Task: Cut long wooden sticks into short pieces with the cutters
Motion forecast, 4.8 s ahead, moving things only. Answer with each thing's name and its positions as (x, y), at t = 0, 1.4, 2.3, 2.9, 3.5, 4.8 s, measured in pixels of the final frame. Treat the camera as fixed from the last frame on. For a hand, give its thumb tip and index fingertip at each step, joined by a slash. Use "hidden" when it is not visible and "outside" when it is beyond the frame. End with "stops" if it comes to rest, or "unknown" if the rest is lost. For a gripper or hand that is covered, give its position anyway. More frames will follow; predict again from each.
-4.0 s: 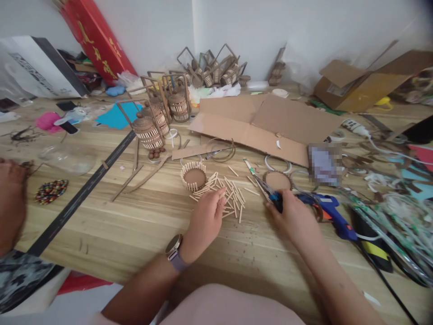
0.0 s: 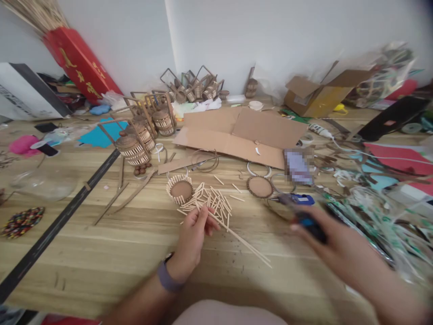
blue-handled cutting pliers: hidden (252, 215) (246, 220) (240, 230) (230, 242) (246, 245)
long wooden stick: (237, 236) (246, 201) (240, 201) (214, 198) (208, 190) (241, 212)
long wooden stick: (235, 238) hidden hidden (231, 223) stops
small bunch of short wooden pieces: hidden (227, 221) (231, 236) (222, 230) (220, 228) (230, 242)
left hand: (210, 203)/(213, 213) (234, 226)/(236, 240) (240, 234)/(239, 247) (227, 219)/(228, 226) (224, 219)/(226, 228) (241, 243)/(239, 257)

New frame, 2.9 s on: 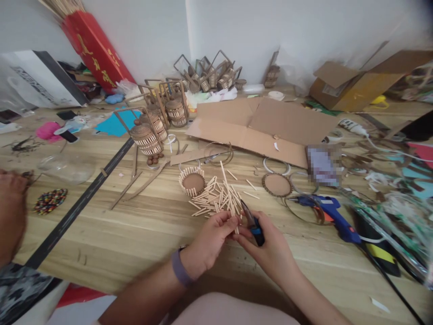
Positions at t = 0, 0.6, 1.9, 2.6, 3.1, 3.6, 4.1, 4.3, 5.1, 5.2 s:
blue-handled cutting pliers: (254, 227) (245, 239) (262, 244) (262, 245) (262, 241) (262, 243) (274, 225) (257, 216) (272, 212) (262, 218)
long wooden stick: (228, 192) (222, 184) (258, 210) (260, 211) (262, 209) (263, 210) (258, 190) (277, 203) (269, 213) (267, 209)
small bunch of short wooden pieces: (236, 227) (235, 224) (244, 239) (245, 240) (245, 236) (246, 236) (238, 218) (237, 217) (231, 212) (235, 217)
left hand: (244, 215)/(242, 223) (240, 215)/(240, 224) (256, 241)/(253, 255) (258, 243)/(255, 257) (256, 235)/(254, 250) (255, 234)/(256, 253) (237, 219)/(237, 232) (237, 226)/(239, 234) (238, 211)/(236, 227) (241, 212)/(237, 228)
right hand: (235, 231)/(240, 216) (239, 241)/(233, 239) (265, 266)/(249, 256) (261, 262)/(247, 257) (268, 264)/(252, 254) (258, 256)/(245, 247) (264, 231)/(260, 224) (254, 221)/(250, 213) (256, 218)/(261, 223) (254, 222)/(256, 226)

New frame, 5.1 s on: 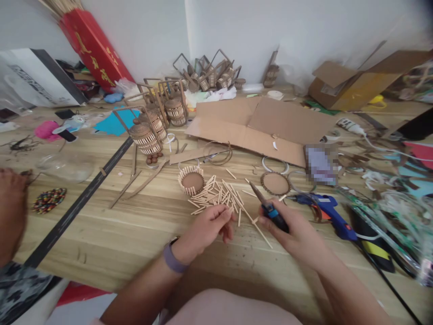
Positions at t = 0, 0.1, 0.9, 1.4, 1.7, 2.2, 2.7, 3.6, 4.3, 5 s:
blue-handled cutting pliers: (270, 210) (260, 216) (247, 221) (241, 222) (250, 224) (272, 245) (260, 241) (259, 239) (259, 237) (251, 215)
long wooden stick: (267, 211) (265, 207) (250, 212) (235, 201) (236, 201) (247, 210) (253, 214) (256, 213) (257, 211) (269, 208)
small bunch of short wooden pieces: (230, 210) (233, 215) (237, 232) (235, 224) (234, 219) (239, 225) (241, 233) (241, 230) (241, 228) hidden
left hand: (236, 210)/(235, 225) (239, 210)/(236, 226) (250, 228)/(245, 244) (245, 218)/(246, 225) (246, 219)/(245, 228) (249, 227)/(246, 236) (254, 234)/(250, 246) (252, 229)/(249, 244) (249, 225)/(246, 240) (232, 224)/(234, 228)
right hand: (254, 216)/(259, 221) (252, 220)/(254, 224) (242, 225)/(234, 215) (234, 231)/(233, 211) (239, 234)/(238, 217) (267, 255)/(257, 246) (256, 253)/(243, 239) (253, 251)/(241, 239) (252, 250)/(243, 238) (251, 218)/(248, 211)

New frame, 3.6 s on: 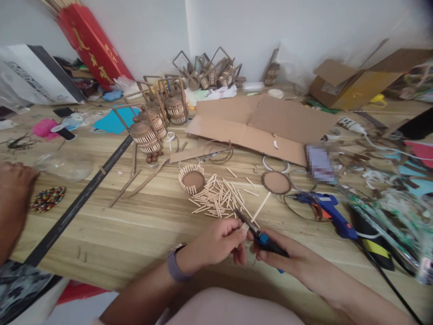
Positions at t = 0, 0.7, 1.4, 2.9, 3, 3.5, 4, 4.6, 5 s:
blue-handled cutting pliers: (261, 237) (260, 236) (252, 214) (251, 221) (251, 223) (243, 225) (274, 232) (264, 238) (263, 239)
long wooden stick: (258, 212) (259, 210) (271, 207) (244, 223) (244, 223) (236, 215) (243, 212) (252, 221) (254, 222)
small bunch of short wooden pieces: (243, 229) (243, 226) hidden (237, 225) (237, 227) (237, 223) (237, 219) (243, 229) (244, 230)
left hand: (254, 228)/(250, 242) (251, 224)/(248, 239) (234, 223)/(235, 227) (251, 224)/(246, 241) (251, 225)/(246, 244) (250, 220)/(247, 229) (248, 219)/(244, 230) (256, 230)/(251, 242) (255, 230)/(251, 243)
right hand: (255, 250)/(243, 238) (254, 249)/(244, 237) (253, 217)/(250, 210) (245, 224)/(240, 214) (245, 224)/(240, 216) (234, 234)/(236, 214) (264, 238)/(257, 231) (261, 248)/(247, 235) (257, 252)/(245, 241)

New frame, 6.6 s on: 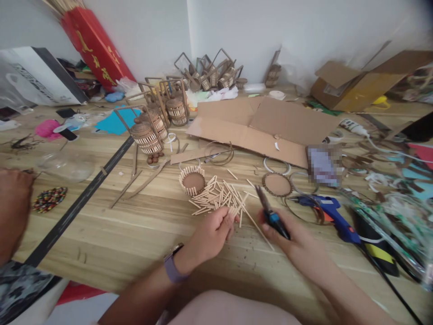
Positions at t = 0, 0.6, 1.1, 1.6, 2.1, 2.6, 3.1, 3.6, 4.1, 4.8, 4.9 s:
blue-handled cutting pliers: (272, 218) (250, 220) (256, 211) (251, 219) (262, 208) (254, 213) (266, 210) (276, 214) (341, 236) (248, 228) (250, 227)
long wooden stick: (255, 224) (255, 224) (255, 224) (255, 224) (255, 224) (247, 212) (258, 206) (226, 183) (236, 188) (229, 187) (235, 190)
small bunch of short wooden pieces: (232, 214) (239, 224) (238, 224) (237, 224) (229, 211) hidden hidden hidden hidden hidden hidden
left hand: (236, 214)/(238, 228) (235, 228)/(236, 229) (234, 225)/(234, 232) (252, 223)/(245, 235) (235, 210)/(232, 227) (222, 206)/(227, 193) (253, 231)/(257, 244) (237, 210)/(239, 223) (241, 215)/(243, 225) (243, 217)/(244, 225) (245, 220)/(248, 225)
right hand: (261, 222)/(258, 218) (253, 223)/(247, 217) (256, 218)/(252, 214) (245, 227)/(242, 221) (253, 216)/(255, 207) (254, 219)/(252, 216) (251, 212)/(254, 217) (266, 216)/(265, 209) (333, 241)/(337, 229) (241, 238)/(242, 224) (240, 236)/(242, 222)

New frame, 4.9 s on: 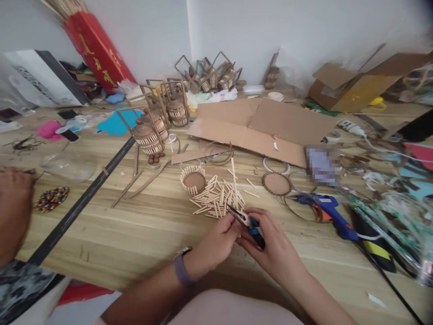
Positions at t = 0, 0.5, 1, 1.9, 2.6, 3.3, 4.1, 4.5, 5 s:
blue-handled cutting pliers: (250, 225) (283, 241) (266, 244) (263, 241) (264, 242) (263, 241) (272, 231) (257, 214) (252, 214)
long wooden stick: (235, 188) (248, 193) (266, 209) (269, 210) (266, 210) (266, 212) (244, 184) (277, 201) (274, 209)
left hand: (245, 218)/(248, 224) (251, 223)/(249, 236) (259, 237)/(259, 253) (256, 232)/(253, 243) (252, 229)/(256, 247) (252, 230)/(254, 245) (236, 211)/(240, 225) (239, 225)/(239, 235) (230, 226)/(232, 231)
right hand: (241, 234)/(242, 221) (273, 249)/(269, 250) (263, 257)/(253, 253) (258, 253)/(252, 251) (259, 255)/(250, 250) (258, 252)/(250, 249) (262, 235)/(261, 238) (253, 215)/(251, 211) (247, 214)/(250, 213)

